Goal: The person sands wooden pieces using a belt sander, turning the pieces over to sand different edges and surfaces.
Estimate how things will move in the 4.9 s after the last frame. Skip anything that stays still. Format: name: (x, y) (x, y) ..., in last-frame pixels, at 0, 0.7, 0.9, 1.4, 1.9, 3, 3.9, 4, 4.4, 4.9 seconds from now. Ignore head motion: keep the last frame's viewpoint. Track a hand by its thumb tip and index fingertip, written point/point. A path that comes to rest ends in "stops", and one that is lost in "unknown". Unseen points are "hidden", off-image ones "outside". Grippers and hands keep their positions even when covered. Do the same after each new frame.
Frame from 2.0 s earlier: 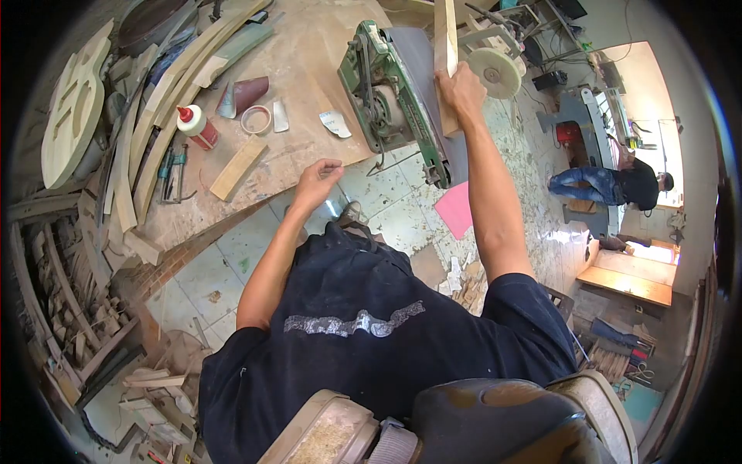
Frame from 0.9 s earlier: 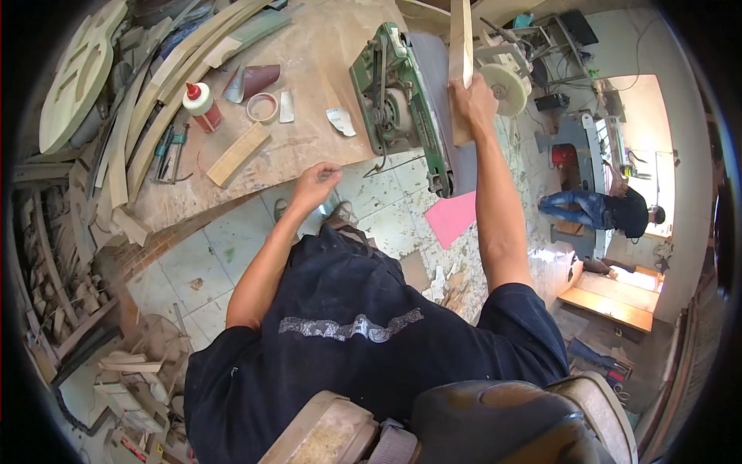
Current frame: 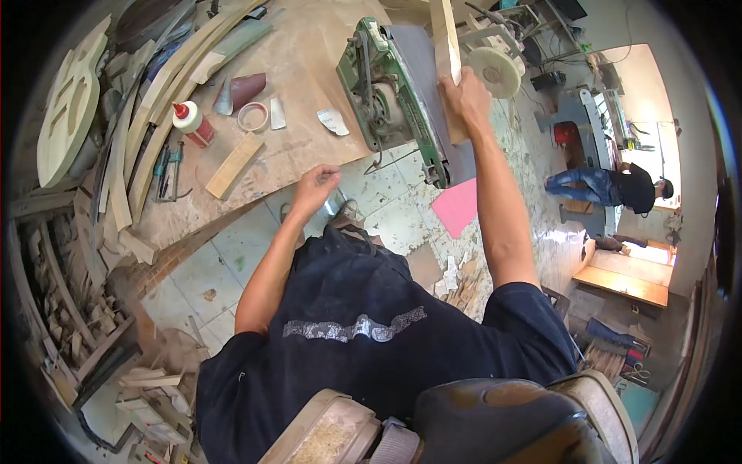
long curved pale wooden piece: (448, 52) (441, 47) (442, 47) (441, 41) (453, 46) (440, 52) (428, 49) (436, 51) (448, 47) (445, 40)
right hand: (443, 78)/(461, 79) (436, 68)/(454, 69) (436, 70)/(455, 72) (434, 67)/(453, 69) (444, 71)/(464, 74) (441, 79)/(458, 76) (429, 76)/(447, 73) (435, 77)/(453, 76) (439, 74)/(459, 78) (438, 66)/(457, 67)

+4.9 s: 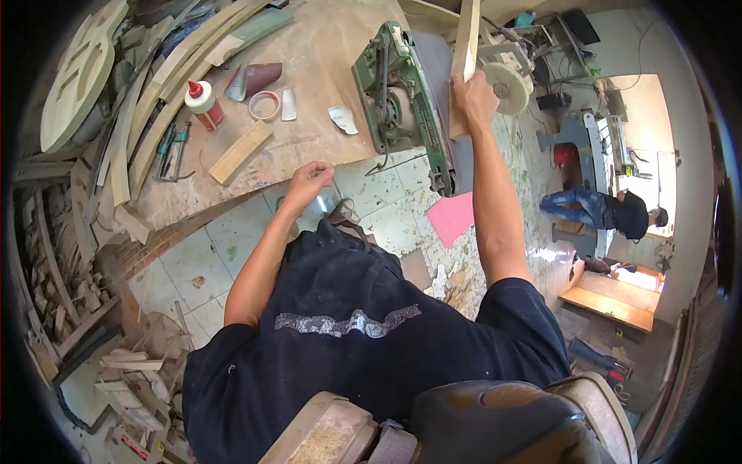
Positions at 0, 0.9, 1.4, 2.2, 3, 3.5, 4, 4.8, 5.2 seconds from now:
long curved pale wooden piece: (465, 53) (467, 58) (474, 67) (470, 64) (444, 68) (437, 72) (442, 73) (445, 75) (456, 70)
right hand: (456, 77)/(473, 80) (458, 82)/(477, 86) (465, 89)/(480, 94) (461, 87)/(478, 93) (446, 90)/(462, 88) (445, 98)/(459, 94) (451, 101)/(461, 96) (454, 104)/(462, 100) (455, 93)/(468, 98)

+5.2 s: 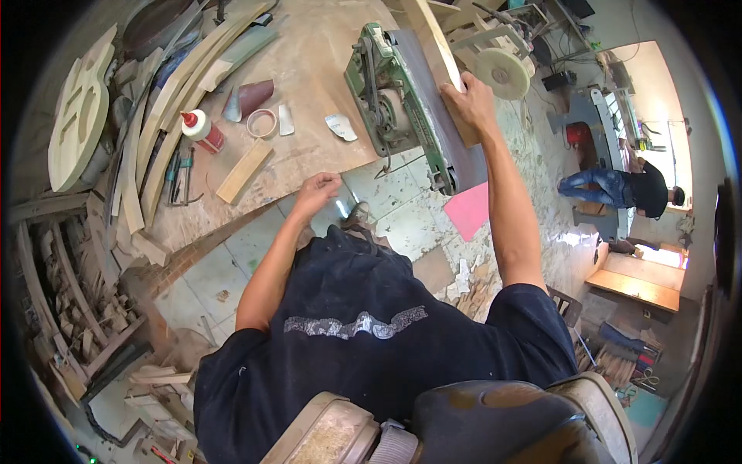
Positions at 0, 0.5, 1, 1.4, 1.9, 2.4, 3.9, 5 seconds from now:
long curved pale wooden piece: (442, 63) (452, 62) (449, 53) (453, 53) (456, 55) (457, 56) (451, 57) (451, 66)
left hand: (339, 180)/(338, 179) (340, 179)/(341, 178) (336, 179)/(337, 178) (335, 177)/(337, 175) (335, 177)/(336, 176) (335, 177)/(336, 176) (420, 96)/(428, 76) (424, 69)/(456, 65)

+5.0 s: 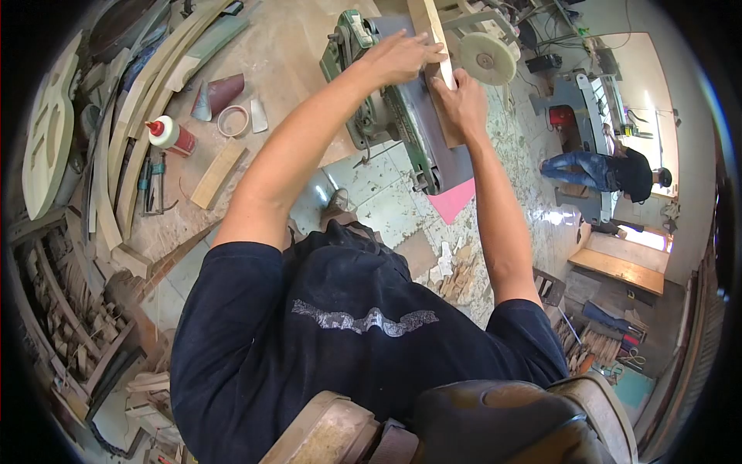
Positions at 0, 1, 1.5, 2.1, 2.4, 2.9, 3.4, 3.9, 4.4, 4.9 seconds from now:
long curved pale wooden piece: (437, 58) (443, 59) (526, 95) (525, 82) (466, 55) (442, 51) (433, 47) (426, 49) (411, 52) (410, 58)
left hand: (408, 60)/(443, 56) (421, 74)/(452, 70) (457, 42)/(458, 34) (470, 54)/(473, 54) (425, 39)/(424, 35) (402, 44)/(401, 39) (425, 64)/(447, 56) (403, 70)/(438, 58) (402, 70)/(425, 59) (415, 73)/(425, 63)
right hand: (434, 80)/(451, 86) (441, 94)/(456, 97) (544, 121)/(522, 117) (536, 115)/(516, 110) (460, 93)/(469, 102) (437, 81)/(454, 86) (432, 81)/(448, 83) (430, 82)/(444, 83) (423, 89)/(439, 84) (427, 96)/(441, 91)

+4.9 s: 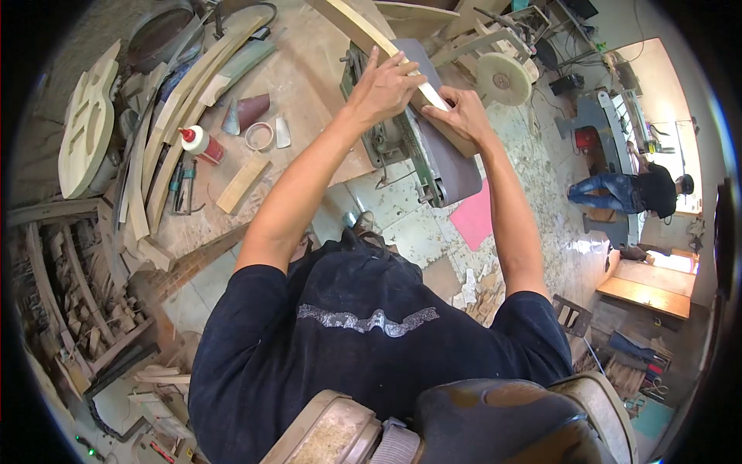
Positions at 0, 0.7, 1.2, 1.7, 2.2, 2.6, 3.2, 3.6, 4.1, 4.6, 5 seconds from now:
long curved pale wooden piece: (408, 74) (414, 80) (406, 75) (413, 77) (402, 72) (426, 63) (445, 63) stops
left hand: (413, 88)/(423, 79) (421, 93)/(429, 82) (413, 93)/(422, 83) (424, 96)/(433, 86) (413, 91)/(423, 83) (416, 89)/(432, 80) (418, 85)/(443, 86) stops
right hand: (425, 109)/(441, 105) (433, 117)/(448, 112) (427, 117)/(442, 112) (437, 122)/(451, 116) (427, 118)/(442, 113) (431, 105)/(444, 107) (440, 97)/(454, 100) (440, 95)/(454, 102) stops

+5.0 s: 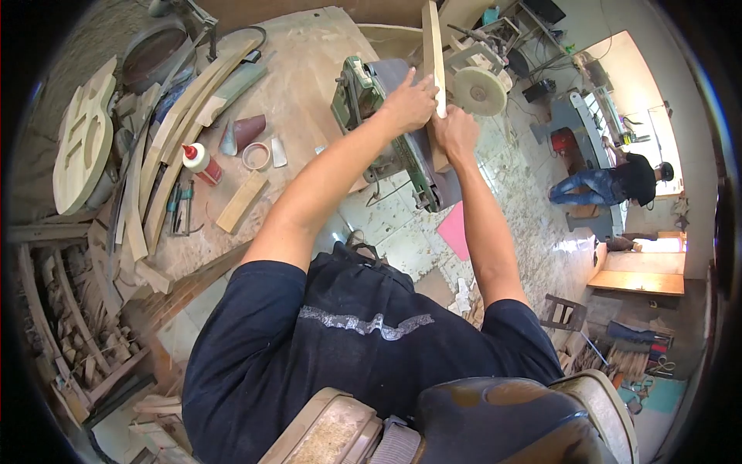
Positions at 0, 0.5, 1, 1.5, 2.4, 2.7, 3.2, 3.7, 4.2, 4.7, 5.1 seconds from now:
long curved pale wooden piece: (436, 81) (449, 96) (380, 109) (424, 80) (483, 85) (479, 81) (440, 82) (426, 77) (420, 80) (429, 86) (431, 89)
left hand: (424, 109)/(433, 100) (393, 72)/(401, 81) (345, 49)/(374, 73) (401, 26)/(423, 50) (484, 120)/(475, 93) (459, 86)/(462, 84) (386, 69)/(393, 70) (367, 79)/(370, 77) (405, 99)/(424, 89) (402, 98)/(429, 99) (411, 98)/(430, 102)
right hand: (433, 108)/(445, 117) (475, 140)/(465, 145) (429, 145)/(401, 151) (451, 116)/(432, 110) (504, 123)/(481, 110) (499, 118)/(474, 108) (437, 117)/(453, 119) (424, 103)/(441, 100) (421, 106)/(435, 103) (427, 114)/(441, 113) (429, 117)/(444, 118)

